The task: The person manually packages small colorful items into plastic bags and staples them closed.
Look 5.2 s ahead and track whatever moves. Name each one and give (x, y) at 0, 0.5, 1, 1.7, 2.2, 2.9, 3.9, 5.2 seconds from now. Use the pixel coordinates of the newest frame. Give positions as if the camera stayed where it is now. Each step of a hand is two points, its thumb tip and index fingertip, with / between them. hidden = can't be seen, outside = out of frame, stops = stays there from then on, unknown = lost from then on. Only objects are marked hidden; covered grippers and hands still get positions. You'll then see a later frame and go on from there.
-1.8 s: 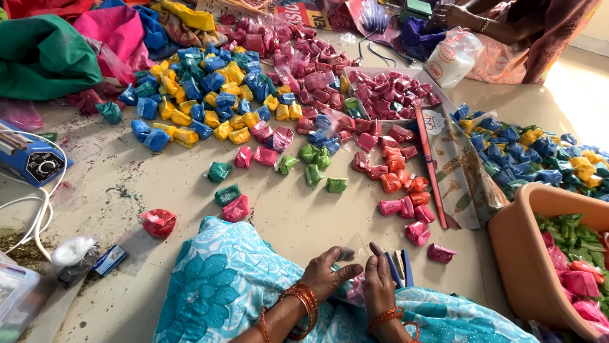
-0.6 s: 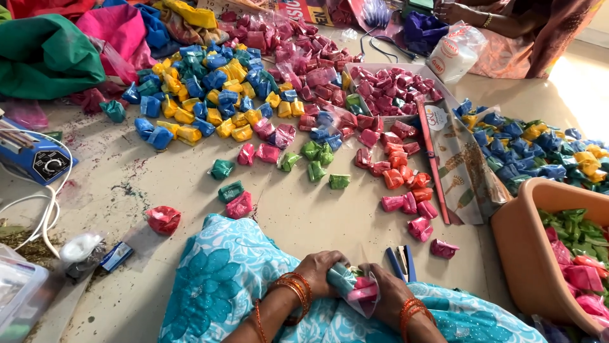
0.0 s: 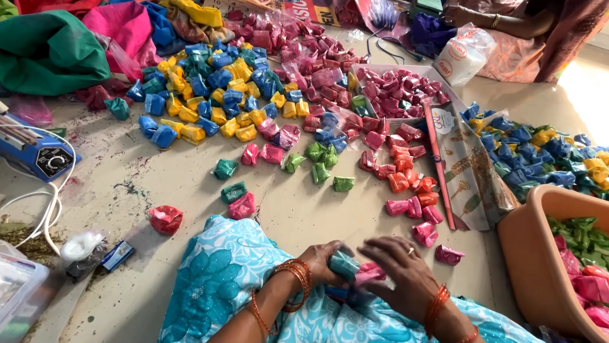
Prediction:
clear plastic bag of colorful packets: (356, 273) (355, 273) (352, 249) (341, 229) (341, 229) (340, 232) (338, 235) (340, 228)
left hand: (345, 288)/(350, 254) (346, 286)/(351, 257) (329, 231)/(302, 212) (332, 218)/(328, 201) (333, 219)/(328, 200) (335, 227)/(325, 201) (334, 212)/(314, 198) (350, 219)/(328, 193)
right hand: (365, 283)/(365, 242) (360, 284)/(374, 246) (376, 230)/(376, 233) (368, 247)/(361, 243) (367, 253)/(359, 250) (349, 246)/(352, 258) (338, 257)/(340, 261) (330, 253)/(328, 246)

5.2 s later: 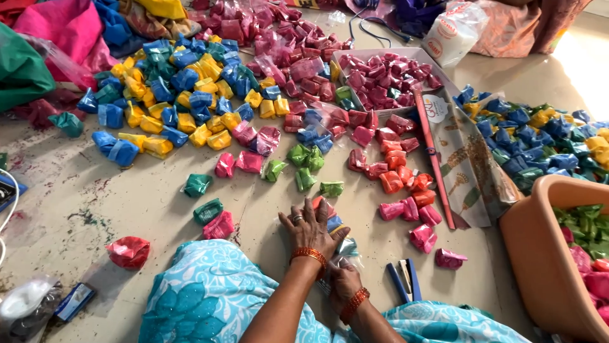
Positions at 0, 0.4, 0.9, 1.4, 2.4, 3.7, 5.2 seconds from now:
clear plastic bag of colorful packets: (337, 236) (338, 235) (338, 233) (337, 233) (339, 232) (322, 236) (306, 230)
left hand: (348, 228)/(321, 199) (347, 229)/(323, 198) (346, 226)/(322, 196) (349, 232)/(324, 197) (351, 227)/(322, 194) (354, 309)/(341, 298) (315, 253)/(303, 239)
right hand: (327, 264)/(326, 256) (352, 261)/(352, 256) (349, 259)/(353, 250) (343, 252)/(338, 249) (331, 260)/(333, 253) (339, 284)/(333, 272) (314, 281)/(313, 258)

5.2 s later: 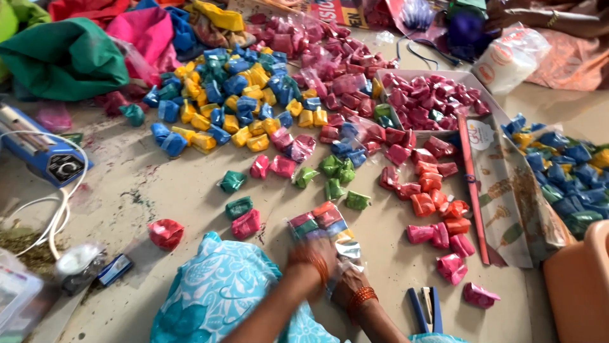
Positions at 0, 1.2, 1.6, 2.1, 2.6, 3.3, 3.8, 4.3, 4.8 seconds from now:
clear plastic bag of colorful packets: (326, 233) (331, 235) (332, 238) (333, 236) (333, 235) (323, 232) (325, 239) (328, 244) (360, 327)
left hand: (332, 256)/(322, 241) (356, 208)/(331, 186) (356, 211)/(336, 191) (358, 216)/(337, 193) (360, 217)/(338, 186) (326, 265)/(323, 256) (317, 272)/(314, 257) (311, 264)/(308, 261) (325, 293)/(325, 285)
right hand: (330, 285)/(331, 263) (331, 276)/(328, 258) (331, 276)/(326, 259) (335, 276)/(319, 261) (334, 275)/(329, 267) (363, 267)/(368, 261) (382, 274)/(389, 279) (370, 279)/(373, 278) (428, 328)/(439, 333)

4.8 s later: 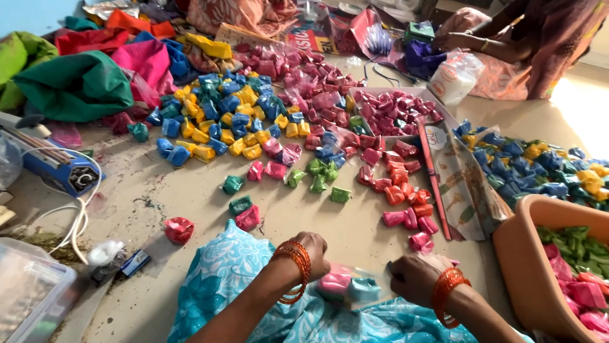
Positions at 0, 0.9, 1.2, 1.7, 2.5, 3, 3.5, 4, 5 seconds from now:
clear plastic bag of colorful packets: (347, 286) (355, 287) (358, 288) (361, 287) (353, 285) (357, 288) (357, 293) (358, 299) (357, 304)
left hand: (318, 262)/(317, 257) (332, 251)/(345, 255) (337, 256)/(346, 257) (345, 265)/(352, 265) (357, 280)/(356, 265) (358, 269)/(364, 270) (340, 247)/(355, 252) (333, 247)/(353, 271) (346, 313)/(350, 282)
right hand: (398, 279)/(408, 283) (396, 278)/(407, 287) (417, 282)/(404, 270) (400, 277)/(376, 268) (365, 277)/(366, 263) (357, 283)/(374, 261) (423, 287)/(409, 276) (393, 278)/(370, 275) (383, 337)/(380, 321)

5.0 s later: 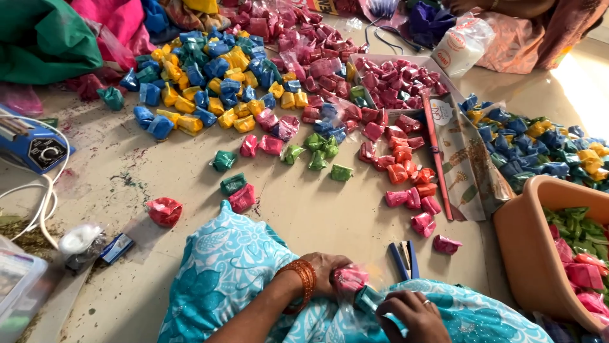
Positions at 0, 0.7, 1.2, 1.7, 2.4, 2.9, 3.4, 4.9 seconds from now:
clear plastic bag of colorful packets: (358, 290) (339, 282) (347, 289) (352, 287) (352, 284) (348, 280) (350, 281) (367, 278)
left hand: (347, 300)/(350, 266) (338, 304)/(346, 265) (337, 308)/(343, 279) (338, 304)/(351, 273) (342, 301)/(353, 268) (342, 300)/(353, 263) (344, 308)/(355, 267) (361, 283)/(370, 262)
right hand: (384, 323)/(381, 307) (342, 278)/(346, 272) (373, 291)/(371, 290) (385, 301)/(386, 299) (375, 297)/(377, 292) (350, 282)/(352, 264) (363, 282)/(358, 270) (407, 279)/(408, 274)

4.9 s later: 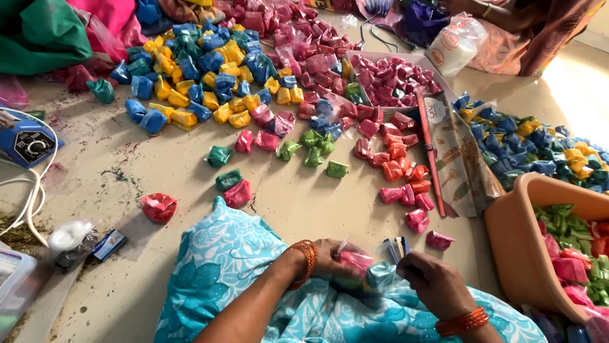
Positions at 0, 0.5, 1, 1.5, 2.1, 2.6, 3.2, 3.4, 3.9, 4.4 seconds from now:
clear plastic bag of colorful packets: (363, 272) (358, 273) (354, 267) (356, 269) (352, 268) (353, 273) (349, 273) (353, 279) (354, 286) (355, 284)
left hand: (357, 276)/(366, 257) (351, 239)/(367, 249) (342, 232)/(362, 239) (342, 238)/(362, 242) (326, 224)/(344, 235) (344, 236)/(334, 254) (364, 264)/(347, 254) (344, 238)/(344, 253) (342, 233)/(350, 267) (344, 247)/(359, 236)
right hand: (402, 273)/(402, 268) (415, 274)/(413, 261) (364, 291)/(366, 247) (365, 289)/(375, 266) (408, 245)/(368, 249) (396, 255)/(357, 255) (385, 254)/(369, 242) (409, 265)/(385, 253) (394, 316)/(374, 273) (390, 321)/(372, 276)

